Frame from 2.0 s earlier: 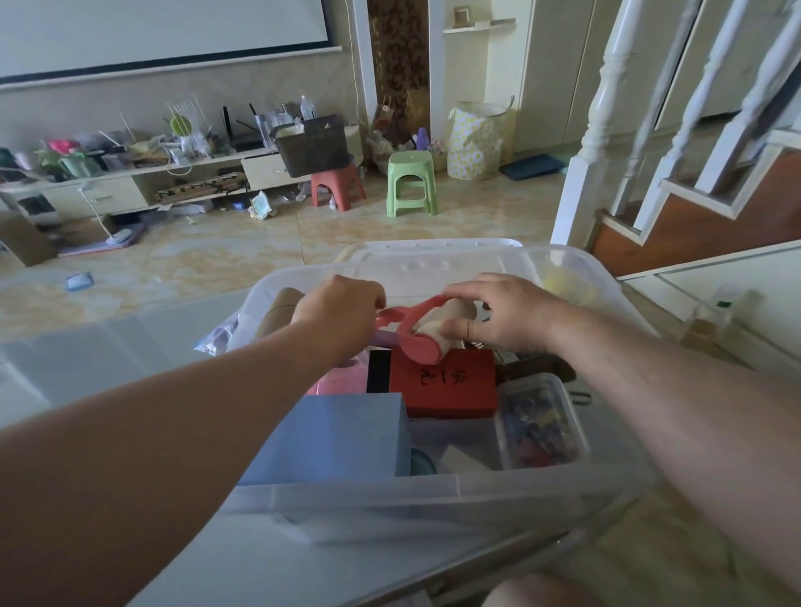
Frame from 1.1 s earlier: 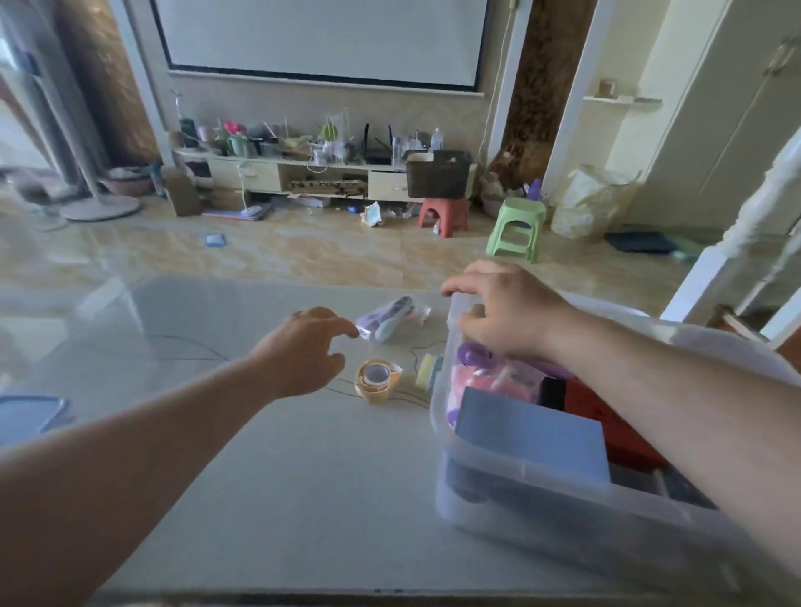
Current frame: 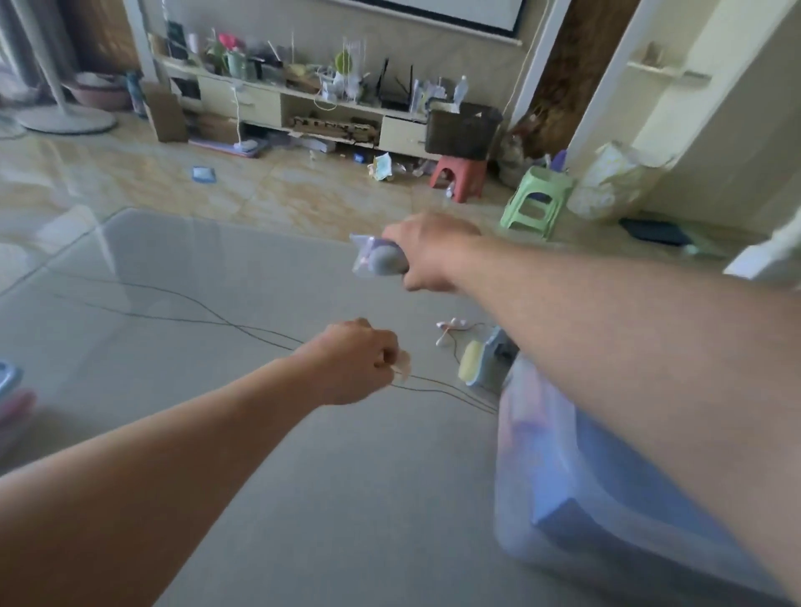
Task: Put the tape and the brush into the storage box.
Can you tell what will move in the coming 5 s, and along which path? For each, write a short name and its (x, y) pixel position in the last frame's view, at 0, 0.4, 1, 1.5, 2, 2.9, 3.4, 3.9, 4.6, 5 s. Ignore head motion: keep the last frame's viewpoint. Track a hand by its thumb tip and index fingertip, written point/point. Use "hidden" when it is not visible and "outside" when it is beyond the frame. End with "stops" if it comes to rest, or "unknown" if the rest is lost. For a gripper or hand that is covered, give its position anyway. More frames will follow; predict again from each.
roll of tan tape: (397, 363) (714, 301) (663, 354) (642, 354) (642, 354) (642, 354) (642, 354) (642, 354) hidden hidden
blue-handled brush with yellow bristles: (482, 360) (482, 360) (482, 360) (482, 360) (482, 360) (472, 355) (456, 374) (484, 295) outside outside
purple and grey item in plastic wrap: (380, 257) outside (760, 381) outside hidden hidden hidden hidden outside outside
small pink and white sticks: (449, 330) (449, 330) (449, 330) (449, 330) (449, 330) (438, 331) (415, 327) (712, 241) hidden hidden
left hand: (385, 367)/(393, 362) (740, 315)/(760, 297) (711, 380)/(712, 342) (723, 371)/(726, 317) (468, 361)/(473, 290) (443, 379)/(457, 358) (431, 377)/(424, 360) (453, 304)/(451, 281) outside/(780, 390) (794, 401)/(766, 375)
right hand: (408, 281)/(393, 259) outside outside/(775, 383) outside/(793, 411) (645, 329)/(601, 276) (443, 328)/(429, 315) (426, 326)/(428, 324) (720, 263)/(734, 261) outside outside

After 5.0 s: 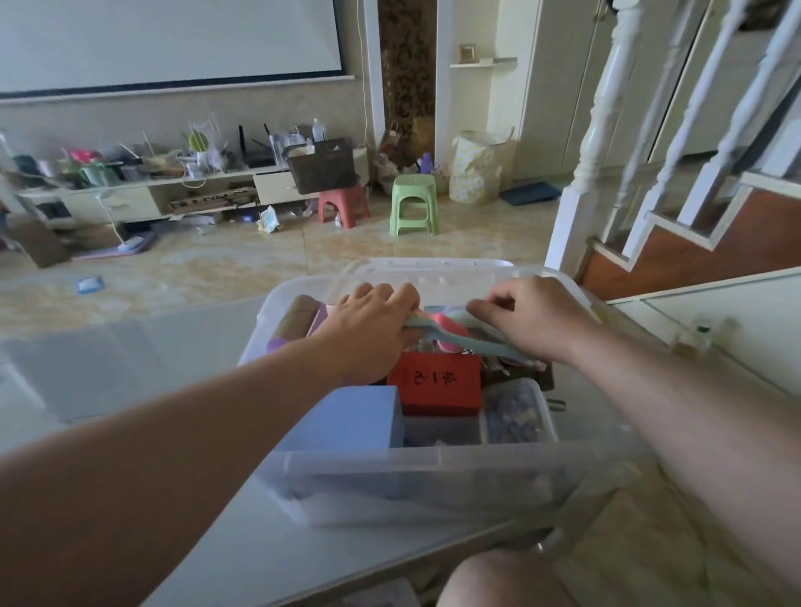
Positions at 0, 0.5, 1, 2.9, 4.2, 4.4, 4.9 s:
blue-handled brush with yellow bristles: (457, 335) (420, 306) (418, 308) (121, 354) stops
black hair claw clip: hidden hidden hidden hidden (301, 305) (30, 320) outside
left hand: (422, 323)/(411, 310) (399, 327)/(382, 296) (367, 320)/(378, 295) (20, 375)/(38, 339) (285, 358)/(298, 278) (124, 322)/(97, 255) outside
right hand: (469, 304)/(490, 325) (462, 301)/(455, 310) (470, 301)/(460, 293) (242, 371)/(271, 389) (295, 275)/(305, 287) (102, 258)/(120, 270) (2, 391)/outside

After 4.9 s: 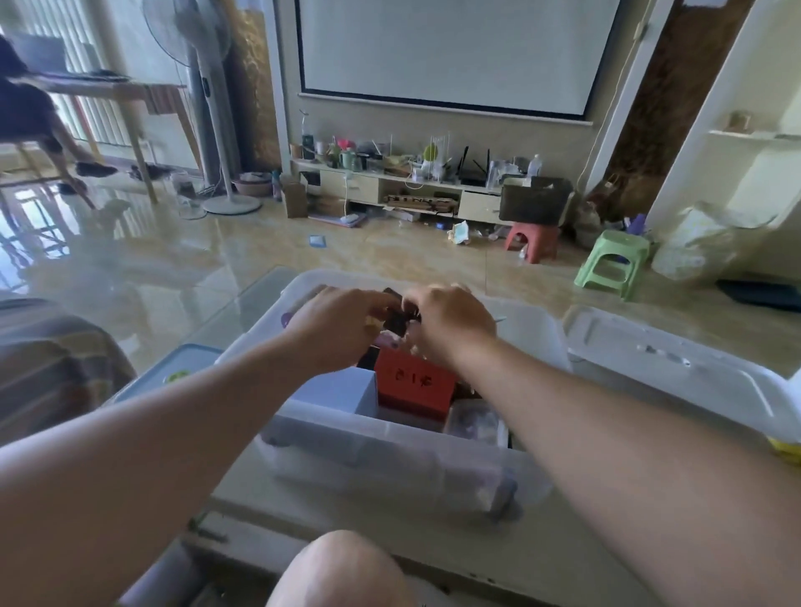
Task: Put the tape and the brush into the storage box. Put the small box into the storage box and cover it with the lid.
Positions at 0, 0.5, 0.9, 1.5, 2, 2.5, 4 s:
clear plastic storage box: (400, 394) (399, 395) (474, 405) (532, 411) stops
small box with light blue lid and yellow valve: (169, 373) (169, 373) (169, 373) (169, 373) (169, 373) (218, 411) (602, 460)
black hair claw clip: (397, 313) (418, 310) (507, 320) (560, 334) (574, 340) stops
left hand: (374, 319)/(398, 312) (266, 337)/(263, 325) (320, 346)/(330, 334) (390, 335)/(386, 361) (196, 411)/(144, 369) (180, 456)/(202, 405) (572, 426)/(577, 403)
right hand: (412, 325)/(408, 316) (428, 323)/(430, 315) (509, 319)/(524, 325) (562, 329)/(565, 338) (254, 343)/(247, 317) (254, 440)/(246, 363) (655, 471)/(634, 435)

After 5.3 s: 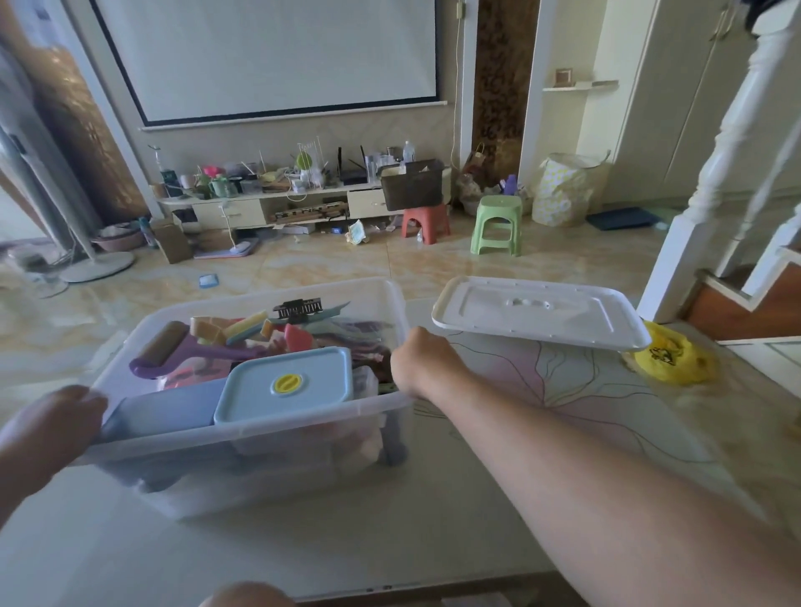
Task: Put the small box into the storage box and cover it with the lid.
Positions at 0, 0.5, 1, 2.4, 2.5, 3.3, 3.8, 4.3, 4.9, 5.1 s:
white storage box lid with handle: (538, 310) (552, 305) (532, 310) hidden hidden hidden outside hidden hidden hidden
right hand: (408, 354)/(416, 347) (625, 359)/(616, 353) (640, 338)/(632, 343) unknown

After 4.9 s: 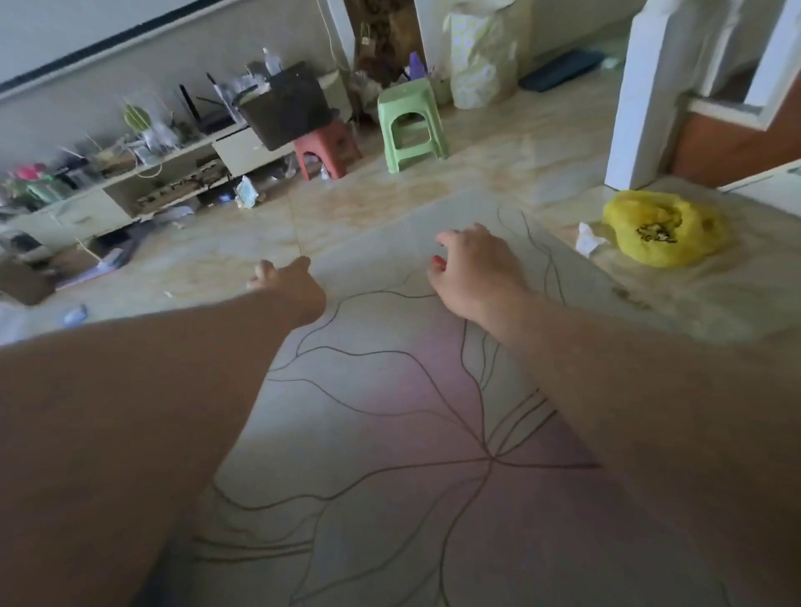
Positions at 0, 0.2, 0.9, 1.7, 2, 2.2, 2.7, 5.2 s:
small red and white tube: (438, 263) (427, 269) hidden outside hidden hidden hidden hidden
left hand: (298, 292)/(305, 268) (297, 296)/(300, 290) unknown
right hand: (436, 261)/(443, 260) (431, 271)/(422, 275) unknown

